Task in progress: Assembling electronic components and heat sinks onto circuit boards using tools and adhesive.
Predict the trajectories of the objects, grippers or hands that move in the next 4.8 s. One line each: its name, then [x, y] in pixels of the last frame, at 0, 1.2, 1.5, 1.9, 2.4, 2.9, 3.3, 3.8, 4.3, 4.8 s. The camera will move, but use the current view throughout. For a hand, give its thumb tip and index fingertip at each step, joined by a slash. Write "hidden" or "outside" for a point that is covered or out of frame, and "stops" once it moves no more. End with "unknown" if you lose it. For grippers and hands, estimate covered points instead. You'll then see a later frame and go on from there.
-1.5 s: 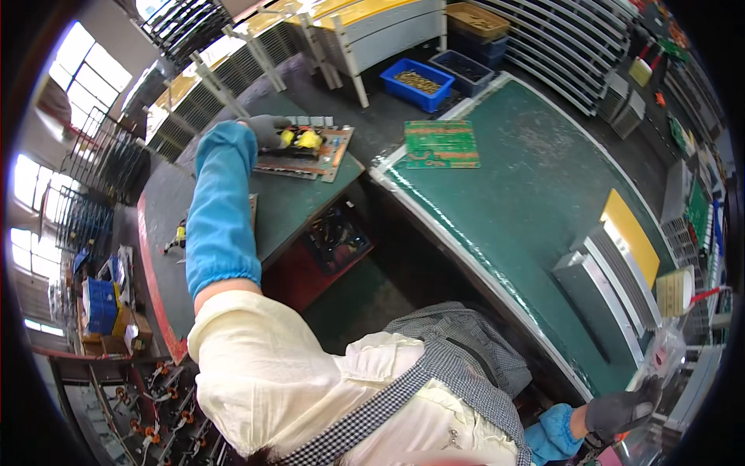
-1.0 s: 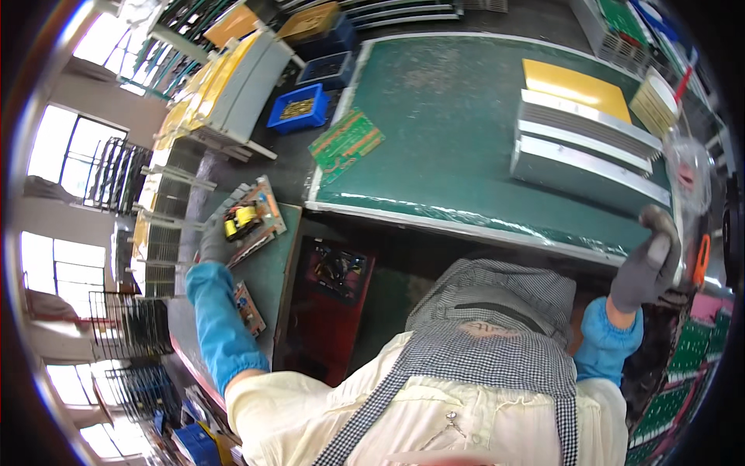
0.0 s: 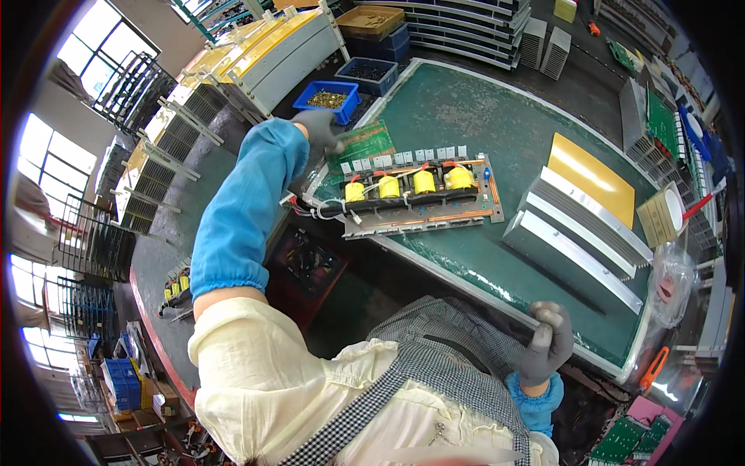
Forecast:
small flat green circuit board: [362, 147] [323, 321] [308, 317] hidden hidden hidden hidden hidden hidden hidden
left hand: [345, 153]/[334, 124] [321, 343]/[324, 338] [321, 328]/[314, 329] [330, 286]/[340, 280] [330, 207]/[330, 199] [337, 202]/[338, 191] [348, 218]/[349, 191] [357, 215]/[354, 186] stops
right hand: [546, 327]/[542, 315] [471, 366]/[464, 352] [464, 372]/[461, 358] [450, 350]/[451, 340] [453, 310]/[452, 296] [392, 249]/[389, 225] [367, 210]/[365, 193] [372, 201]/[369, 190] [374, 201]/[367, 186] [369, 207]/[364, 191]

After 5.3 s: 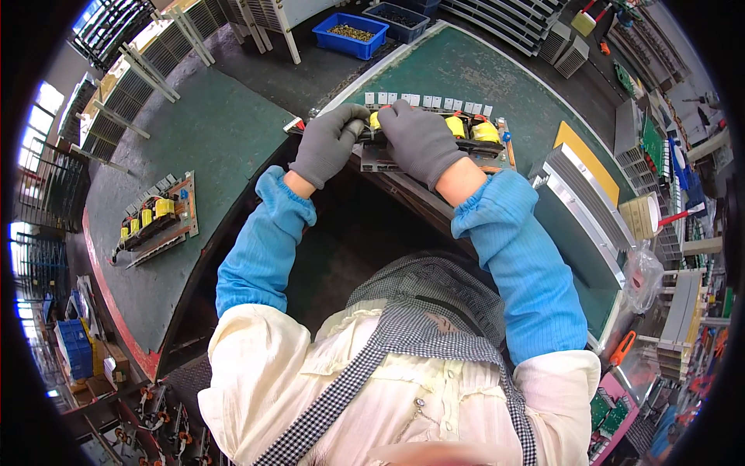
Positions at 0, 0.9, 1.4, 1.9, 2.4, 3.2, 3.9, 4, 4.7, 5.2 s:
left hand: [360, 126]/[366, 115] [357, 163]/[362, 147] [349, 154]/[349, 133] [340, 140]/[336, 125] [352, 148]/[355, 147] [355, 146]/[361, 142] [363, 144]/[367, 145] [363, 141]/[366, 145] [345, 137]/[352, 140] [337, 144]/[339, 135]
right hand: [392, 135]/[388, 121] [394, 130]/[393, 125] [397, 139]/[399, 131] [398, 143]/[383, 124] [394, 146]/[376, 124] [359, 137]/[360, 116] [348, 116]/[342, 108] [349, 112]/[344, 106] [343, 117]/[330, 109] [324, 168]/[312, 161]

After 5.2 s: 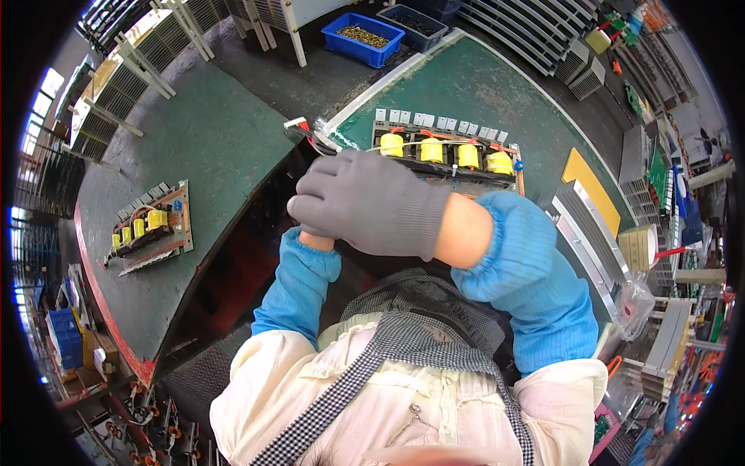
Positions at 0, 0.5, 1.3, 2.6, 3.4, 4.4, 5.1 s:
large circuit board with yellow transformers: [447, 153] [439, 157] [454, 164] [454, 139] [439, 138] [437, 140] [427, 145]
left hand: [340, 161]/[342, 151] [299, 136]/[308, 125] [273, 115]/[257, 94] [449, 159]/[449, 120] [441, 160]/[436, 120] [437, 156]/[440, 114] [432, 156]/[435, 130]
right hand: [329, 203]/[316, 195] [415, 135]/[404, 127] [602, 118]/[602, 117] [494, 173]/[492, 140] [458, 171]/[458, 145] [461, 170]/[465, 127] [458, 160]/[459, 159]

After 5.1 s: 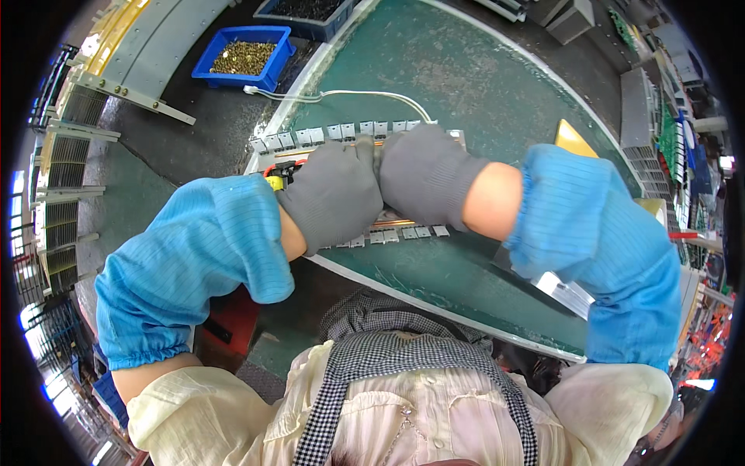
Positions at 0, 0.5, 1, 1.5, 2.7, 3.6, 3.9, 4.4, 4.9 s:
large circuit board with yellow transformers: [359, 186] [376, 180] [370, 175] [351, 193] [338, 167] [346, 184] [340, 187] [365, 188] [358, 183]
left hand: [369, 196]/[367, 159] [400, 199]/[391, 149] [398, 187]/[401, 152] [313, 214]/[293, 158] [297, 202]/[292, 161] [311, 211]/[294, 154] [316, 211]/[293, 151] [349, 203]/[345, 151] [333, 211]/[341, 167]
right hand: [403, 193]/[407, 186] [437, 200]/[439, 144] [424, 201]/[437, 162] [420, 207]/[410, 147] [320, 196]/[311, 177] [331, 208]/[339, 190] [340, 211]/[329, 162] [384, 207]/[377, 149] [351, 202]/[358, 166]

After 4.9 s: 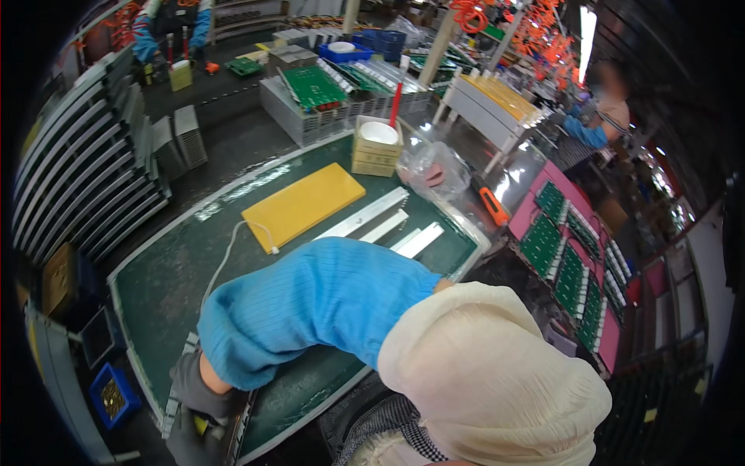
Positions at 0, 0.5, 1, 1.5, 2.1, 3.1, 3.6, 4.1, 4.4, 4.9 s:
large circuit board with yellow transformers: [212, 405] [203, 421] [204, 410] [212, 407] [208, 402] [208, 407] [207, 412] [206, 404] stops
left hand: [221, 432]/[195, 410] [213, 435]/[179, 411] [217, 425]/[180, 404] [216, 424]/[186, 404] [225, 400]/[197, 379] [215, 427]/[184, 404] [217, 432]/[184, 409] [220, 401]/[182, 377] [224, 403]/[199, 387] [223, 403]/[190, 377]
right hand: [226, 416]/[207, 395] [213, 425]/[190, 405] [217, 419]/[202, 401] [220, 412]/[199, 391] [231, 383]/[207, 369] [219, 406]/[203, 381] [217, 406]/[204, 383] [221, 359]/[191, 337] [224, 377]/[204, 353] [226, 377]/[208, 349]

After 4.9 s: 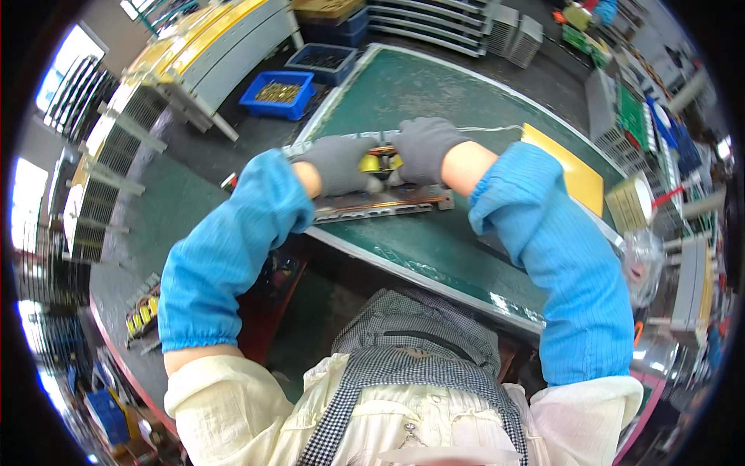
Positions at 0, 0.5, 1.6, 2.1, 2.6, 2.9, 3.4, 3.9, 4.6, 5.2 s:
large circuit board with yellow transformers: [361, 175] [364, 177] [361, 177] [359, 176] [367, 176] [320, 154] [441, 135] [681, 354] [692, 329] [618, 237]
left hand: [374, 190]/[373, 150] [346, 204]/[338, 155] [323, 203]/[309, 162] [343, 202]/[333, 150] [348, 194]/[334, 154] [303, 184]/[275, 139] [322, 179]/[309, 47] [645, 327]/[719, 280] [696, 339]/[704, 247] [584, 139]/[589, 172]
right hand: [402, 181]/[413, 155] [390, 188]/[388, 167] [406, 189]/[421, 169] [390, 192]/[398, 160] [394, 188]/[392, 166] [481, 133]/[450, 61] [624, 157]/[637, 180] unknown

